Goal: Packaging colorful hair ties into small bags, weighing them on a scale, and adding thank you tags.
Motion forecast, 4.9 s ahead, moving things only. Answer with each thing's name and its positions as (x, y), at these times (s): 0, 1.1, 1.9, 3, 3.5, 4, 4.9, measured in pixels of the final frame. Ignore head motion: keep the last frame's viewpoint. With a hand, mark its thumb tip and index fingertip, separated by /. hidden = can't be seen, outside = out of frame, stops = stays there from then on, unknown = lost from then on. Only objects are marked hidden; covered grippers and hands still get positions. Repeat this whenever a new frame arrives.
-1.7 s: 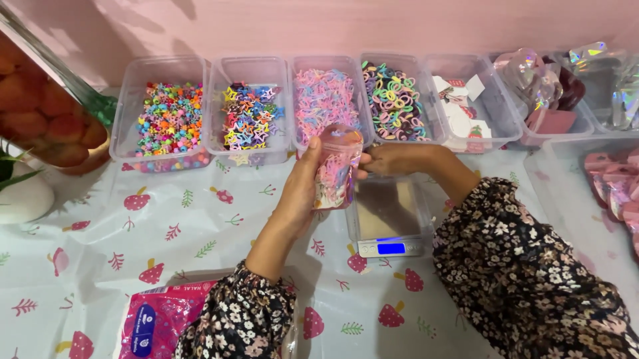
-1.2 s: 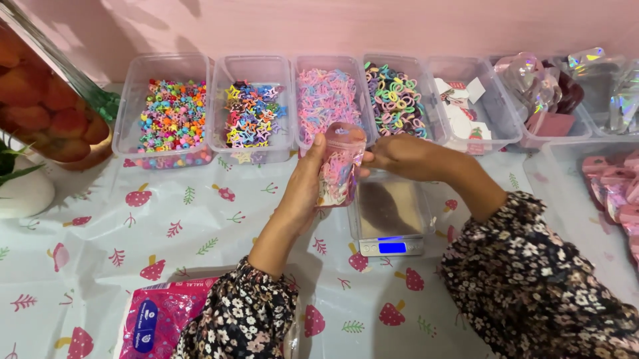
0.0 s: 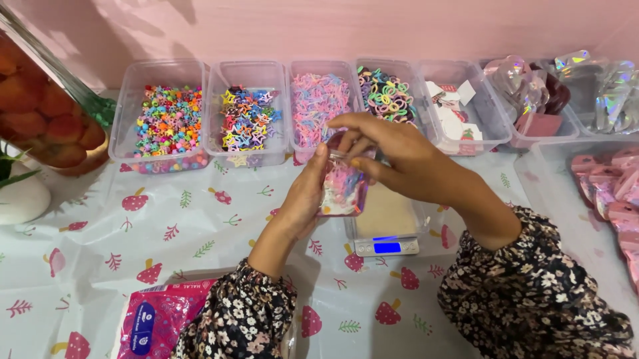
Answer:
pink pouch filled with hair ties: (344, 179) (349, 171) (357, 181) (345, 185) (376, 184) outside outside
left hand: (325, 143)/(358, 151) (342, 149)/(356, 149) (345, 159)/(345, 167) (335, 161)/(332, 168) (317, 149)/(337, 150) (294, 141)/(312, 147) (293, 152)/(304, 152)
right hand: (356, 157)/(330, 120) (356, 146)/(366, 97) (362, 154)/(362, 123) (361, 154)/(364, 124) (388, 154)/(391, 127) outside outside

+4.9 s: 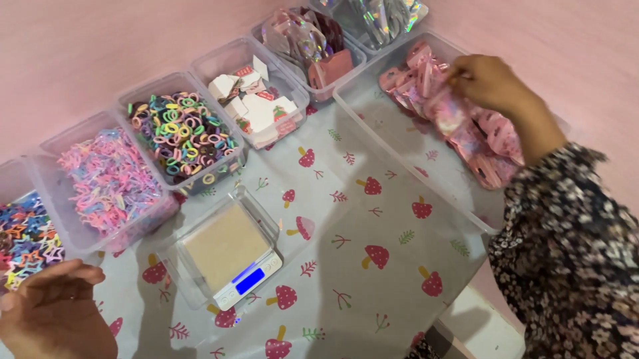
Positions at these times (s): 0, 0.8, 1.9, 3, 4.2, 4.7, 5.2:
pink pouch filled with hair ties: (446, 107) (382, 94) (382, 99) (382, 99) (382, 99) (382, 99) hidden
empty pink holographic pouch: (330, 69) (330, 69) (321, 59) (141, 190) (110, 276) (94, 275) (88, 275)
left hand: (22, 291)/(73, 261) (11, 300)/(72, 271) (38, 291)/(86, 269) (66, 275)/(78, 238) (71, 270)/(121, 239) (29, 278)/(91, 235) (22, 282)/(81, 238)
right hand: (460, 83)/(447, 84) (397, 98)/(387, 97) (335, 32)/(323, 36) (158, 169)/(142, 159) (99, 275)/(98, 272) (258, 124)/(250, 94) (256, 77)/(250, 63)

